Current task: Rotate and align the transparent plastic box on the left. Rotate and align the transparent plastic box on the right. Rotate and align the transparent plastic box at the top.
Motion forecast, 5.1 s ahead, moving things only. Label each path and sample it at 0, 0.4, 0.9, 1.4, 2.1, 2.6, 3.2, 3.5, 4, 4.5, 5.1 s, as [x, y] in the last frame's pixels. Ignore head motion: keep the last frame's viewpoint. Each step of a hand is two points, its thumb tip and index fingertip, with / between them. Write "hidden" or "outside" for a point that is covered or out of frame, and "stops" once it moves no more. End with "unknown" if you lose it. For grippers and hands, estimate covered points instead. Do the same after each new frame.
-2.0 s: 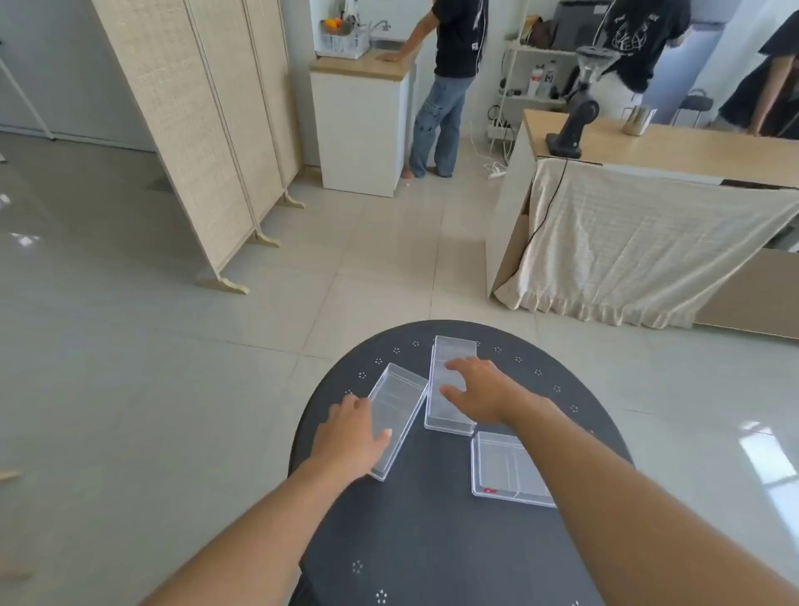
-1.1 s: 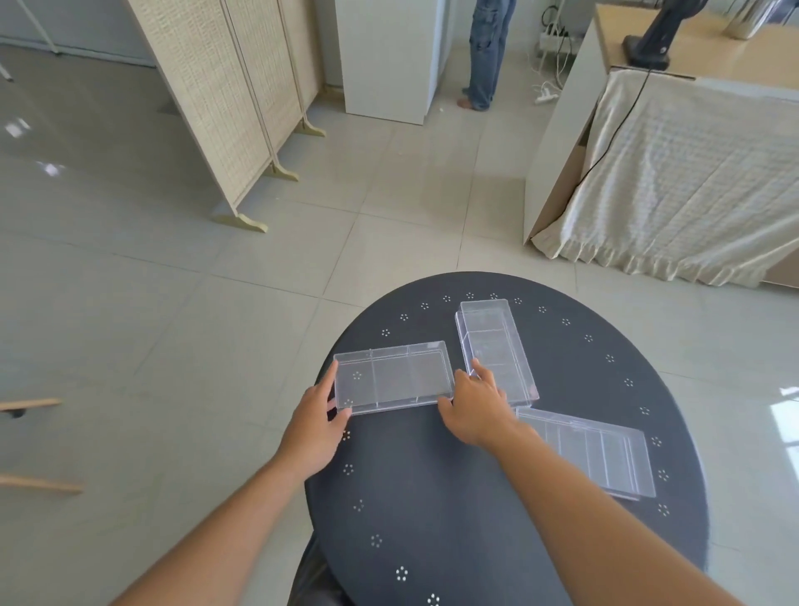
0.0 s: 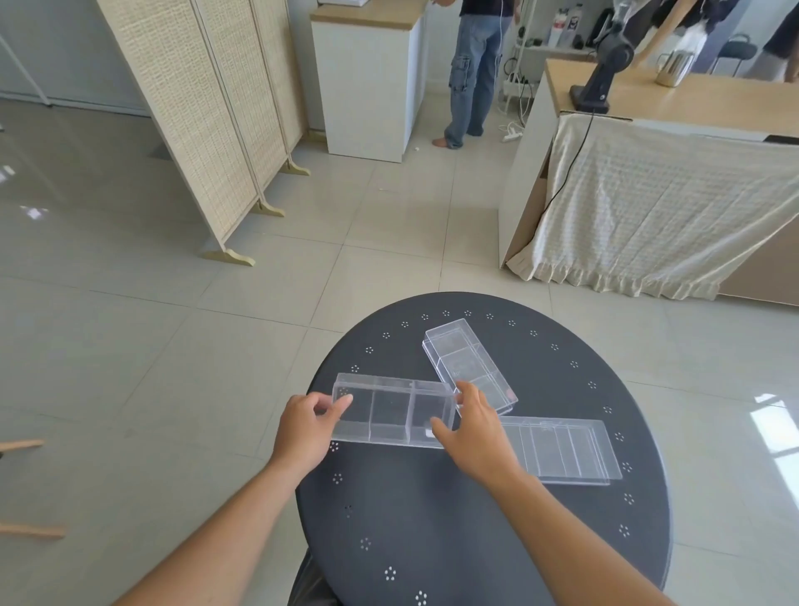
clear plastic compartment box: [553, 450] [553, 450] [553, 450] [553, 450] [558, 450] [567, 472] [555, 474] stops
clear plastic compartment box: [469, 366] [469, 366] [469, 366] [469, 366] [469, 366] [469, 366] [469, 366] [469, 366] [470, 371] [476, 366] [493, 355]
left hand: [348, 397]/[338, 410] [338, 410]/[327, 441] [337, 402]/[339, 401] [467, 426]/[472, 420] [506, 471]/[497, 447] [512, 458]/[501, 488] [499, 474]/[504, 483] [481, 417]/[485, 428] [436, 345]/[429, 329] [436, 349]/[421, 334] [457, 328]/[443, 344]
right hand: [435, 419]/[457, 384] [427, 423]/[447, 384] [453, 421]/[455, 393] [594, 450]/[597, 423] [610, 482]/[623, 468] [626, 455]/[636, 439] [608, 459]/[617, 440] [583, 433]/[593, 416] [481, 408]/[521, 403] [518, 402]/[537, 387] [535, 390]/[551, 367]

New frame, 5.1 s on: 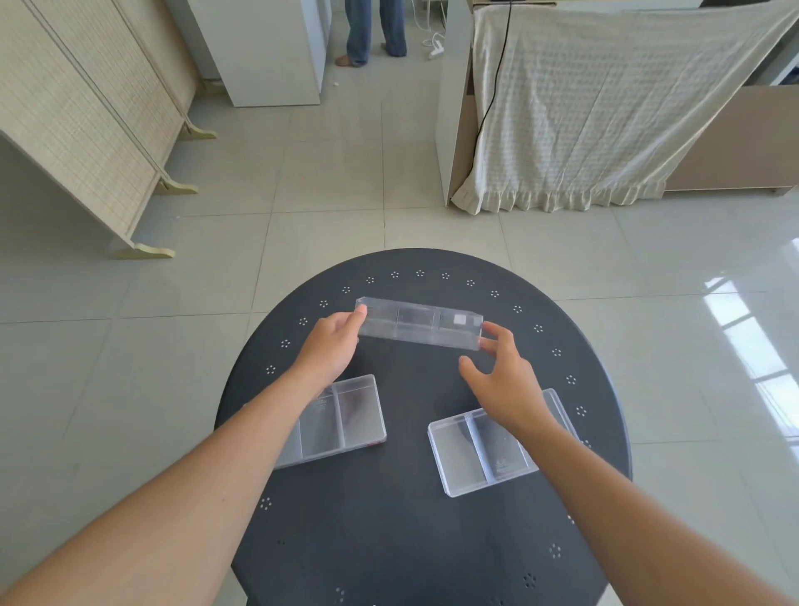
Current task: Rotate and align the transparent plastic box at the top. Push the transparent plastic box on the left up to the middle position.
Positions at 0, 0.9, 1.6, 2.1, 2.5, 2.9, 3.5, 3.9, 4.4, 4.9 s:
clear plastic compartment box: [322, 421] [322, 421] [320, 425] [312, 426] [316, 397] [320, 346] [323, 317] stops
clear plastic compartment box: [419, 324] [464, 348] [472, 350] [472, 350] [472, 350] [472, 350] [472, 350] [472, 350] [465, 347] [473, 352]
left hand: [364, 306]/[357, 326] [406, 318]/[411, 347] [309, 419]/[311, 396] [282, 463]/[271, 418] [286, 431]/[282, 395] [293, 371]/[290, 343] [304, 344]/[294, 315] [306, 338]/[291, 311] [422, 359]/[420, 320] [434, 379]/[428, 340]
right hand: [466, 359]/[483, 327] [489, 358]/[506, 328] [405, 408]/[417, 363] [354, 470]/[359, 415] [351, 437]/[357, 387] [363, 387]/[358, 338] [361, 351]/[358, 310] [381, 344]/[381, 295] [490, 367]/[502, 330] [499, 382]/[511, 338]

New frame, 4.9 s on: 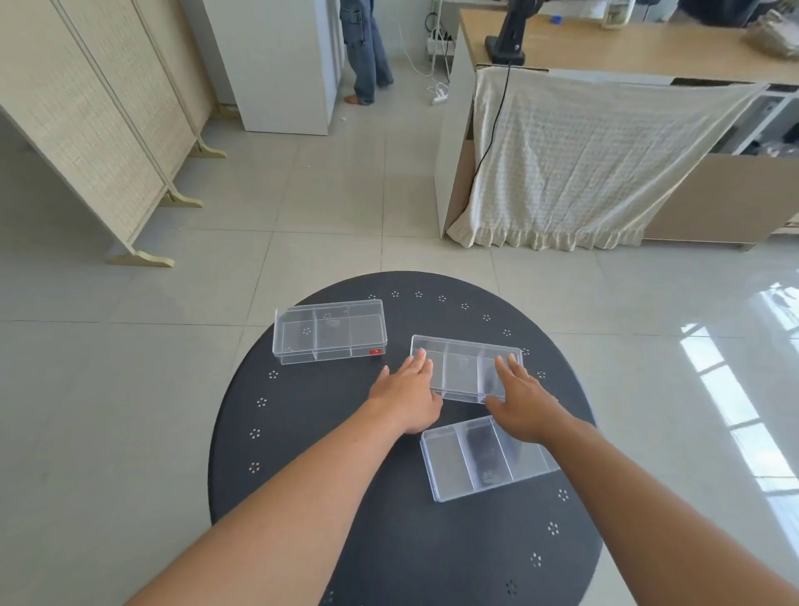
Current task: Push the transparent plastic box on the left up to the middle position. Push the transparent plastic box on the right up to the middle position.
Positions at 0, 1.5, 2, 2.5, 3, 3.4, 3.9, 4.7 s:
clear plastic compartment box: [489, 455] [489, 455] [489, 455] [489, 455] [489, 455] [479, 458] [470, 466] [364, 482]
clear plastic compartment box: [466, 369] [330, 393] stops
left hand: [430, 390]/[425, 355] [283, 437]/[283, 387] [280, 437]/[281, 384] [280, 435]/[284, 383] [307, 419]/[316, 373] [406, 465]/[416, 418] [403, 479]/[411, 441] [294, 495]/[302, 456]
right hand: [489, 396]/[501, 357] [357, 422]/[363, 382] [356, 424]/[361, 379] [358, 421]/[363, 377] [402, 410]/[409, 364] [505, 444]/[514, 402] [501, 467]/[509, 434] [402, 489]/[414, 448]

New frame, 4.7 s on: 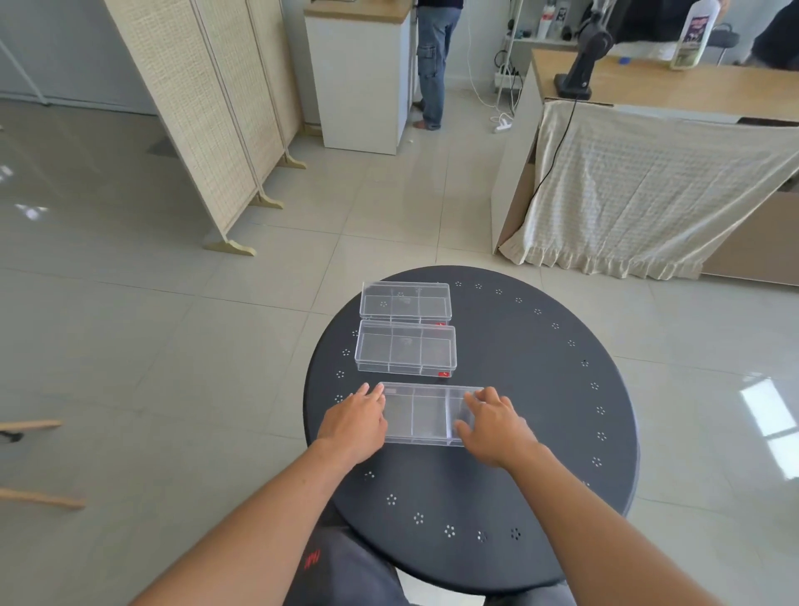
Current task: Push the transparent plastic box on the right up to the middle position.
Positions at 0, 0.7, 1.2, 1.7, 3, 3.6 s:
clear plastic compartment box: [428, 414] [405, 404] [402, 396] [403, 388] [403, 378] [403, 378]
left hand: [375, 413]/[379, 391] [379, 414]/[375, 382] [376, 407]/[371, 374] [377, 398]/[373, 365] [388, 373]/[369, 319] [371, 358]/[376, 300]
right hand: [461, 420]/[470, 396] [433, 415]/[444, 391] [426, 410]/[439, 388] [428, 399]/[440, 375] [419, 374]/[443, 325] [421, 362]/[436, 307]

